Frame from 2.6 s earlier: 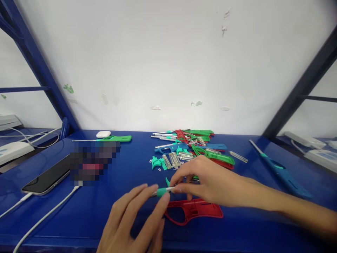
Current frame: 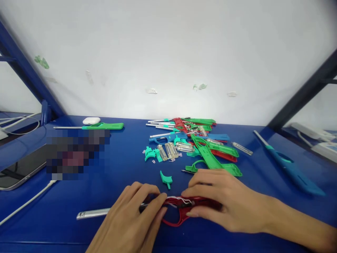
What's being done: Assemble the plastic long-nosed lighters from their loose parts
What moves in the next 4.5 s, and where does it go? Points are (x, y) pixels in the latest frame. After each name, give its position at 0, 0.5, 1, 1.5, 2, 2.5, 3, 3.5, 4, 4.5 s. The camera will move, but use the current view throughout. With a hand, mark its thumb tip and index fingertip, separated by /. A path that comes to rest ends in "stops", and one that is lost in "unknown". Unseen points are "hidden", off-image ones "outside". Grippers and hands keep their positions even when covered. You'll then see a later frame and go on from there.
metal lighter nozzle with teal collar and wires: (107, 212) (102, 219) (104, 218) (101, 218) (104, 217) (105, 219) (104, 221) (111, 218) stops
left hand: (153, 206)/(170, 202) (155, 203)/(167, 202) (162, 203)/(168, 200) (160, 200)/(166, 208) (161, 200)/(168, 208) (160, 202)/(169, 206) (161, 205)/(170, 201) (170, 224)/(184, 218) (168, 219)/(183, 212) (170, 220)/(183, 212)
right hand: (188, 214)/(182, 201) (192, 209)/(183, 202) (196, 202)/(187, 200) (194, 203)/(189, 202) (196, 203)/(189, 202) (193, 203)/(188, 202) stops

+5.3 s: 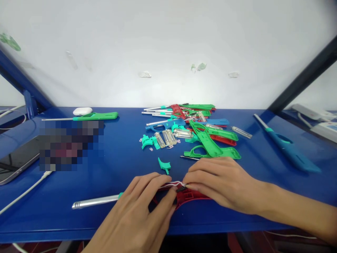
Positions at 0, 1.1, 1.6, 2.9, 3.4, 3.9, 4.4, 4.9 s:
metal lighter nozzle with teal collar and wires: (108, 200) (110, 194) (110, 193) (106, 195) (111, 192) stops
teal plastic trigger: (164, 166) (164, 166) (164, 166) (164, 166) (164, 163) (167, 192) (166, 197) (165, 190)
left hand: (169, 201)/(179, 192) (156, 193)/(169, 182) (155, 194)/(170, 186) (156, 193)/(169, 178) (156, 159)/(162, 163) (139, 209)/(162, 191) (154, 201)/(171, 189) (150, 197)/(163, 186)
right hand: (191, 186)/(186, 184) (189, 199)/(191, 195) (187, 200)/(193, 196) (183, 195)/(188, 191) (184, 197)/(184, 191) stops

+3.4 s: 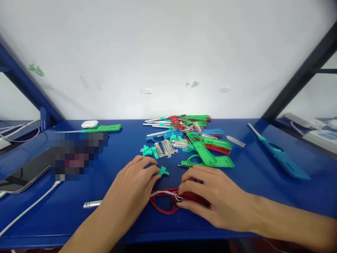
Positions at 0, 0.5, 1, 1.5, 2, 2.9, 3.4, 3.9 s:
teal plastic trigger: (163, 171) (165, 199) (163, 203) (163, 197) (165, 198) (170, 198) stops
left hand: (156, 168)/(161, 171) (140, 214)/(161, 197) (153, 207)/(168, 195) (149, 203)/(161, 193) (142, 203)/(161, 194) (152, 198)/(165, 192) (155, 193)/(162, 196) (154, 198)/(164, 196)
right hand: (180, 203)/(181, 198) (180, 201)/(180, 197) (181, 202)/(181, 198) (180, 201)/(181, 197) (180, 201)/(181, 197) (180, 206)/(184, 201) (180, 202)/(184, 200) (183, 202)/(184, 204)

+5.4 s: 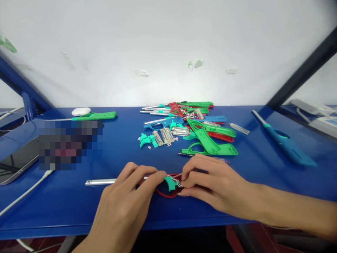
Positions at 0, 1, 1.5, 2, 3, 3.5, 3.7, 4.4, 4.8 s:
red lighter shell half: (180, 184) (180, 186) (181, 184) (182, 184) (183, 189) (185, 192) (185, 193) (191, 201) (193, 202)
metal lighter nozzle with teal collar and wires: (113, 181) (114, 183) (111, 184) (111, 184) (113, 185) (119, 179) (118, 180) (121, 176) (122, 176)
teal plastic trigger: (171, 183) (171, 185) (172, 184) (172, 183) (173, 183) (173, 184) (173, 184) (175, 189) (175, 190)
left hand: (150, 178)/(164, 175) (154, 184)/(168, 180) (151, 181)/(165, 183) (150, 181)/(165, 182) (158, 180)/(166, 181) (160, 181)/(166, 184) (160, 180)/(167, 183) (156, 186)/(171, 183) (154, 188)/(171, 184)
right hand: (182, 191)/(186, 191) (181, 192)/(186, 190) (181, 191)/(185, 190) (182, 185)/(184, 189) (183, 186)/(187, 186) (185, 191)/(187, 190) (185, 193)/(187, 191) (185, 198)/(190, 199) (186, 200)/(190, 205)

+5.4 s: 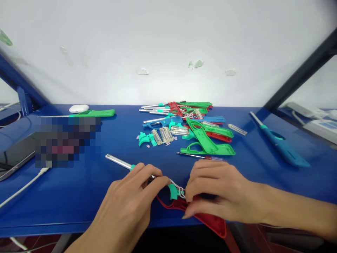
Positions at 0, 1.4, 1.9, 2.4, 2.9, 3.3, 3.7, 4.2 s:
red lighter shell half: (190, 207) (182, 192) (181, 187) (181, 186) (180, 184) (180, 184) (184, 185) (186, 187)
metal lighter nozzle with teal collar and wires: (126, 165) (107, 181) (109, 179) (111, 177) (110, 179) (110, 179) stops
teal plastic trigger: (173, 192) (172, 185) stops
left hand: (149, 181)/(170, 184) (148, 177)/(166, 181) (150, 176)/(167, 179) (150, 175)/(167, 176) (147, 178)/(167, 178) stops
right hand: (183, 221)/(187, 206) (182, 198)/(182, 194) (184, 194)/(184, 194) (185, 193)/(184, 194) (186, 188)/(181, 189) (185, 189)/(182, 188) (186, 177)/(180, 178) (187, 172)/(181, 177)

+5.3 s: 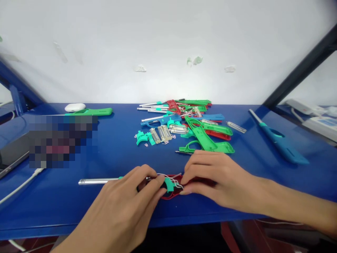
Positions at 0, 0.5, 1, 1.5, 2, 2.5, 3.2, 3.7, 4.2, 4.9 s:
red lighter shell half: (182, 186) (182, 186) (184, 184) (182, 182) (182, 179) stops
metal lighter nozzle with teal collar and wires: (110, 181) (110, 181) (110, 180) (113, 173) (109, 181) (102, 187) (98, 192) (97, 194) stops
green lighter shell half: (201, 135) (201, 135) (201, 135) (201, 135) (201, 135) (201, 135) (201, 135) (198, 130) (199, 127) (198, 130)
left hand: (152, 188)/(166, 182) (153, 189)/(166, 185) (160, 198)/(165, 185) (156, 192)/(164, 184) (157, 188)/(169, 176) (157, 179)/(169, 182) (152, 177)/(170, 180) (149, 181)/(168, 175) (146, 179)/(164, 169) (147, 175)/(161, 165)
right hand: (182, 190)/(183, 188) (178, 190)/(184, 188) (180, 192)/(184, 190) (181, 192)/(183, 188) (182, 186)/(184, 181) (181, 186)/(183, 180) (183, 185)/(184, 180) (195, 136)/(196, 128) (204, 128)/(200, 126) (192, 140)/(186, 138)

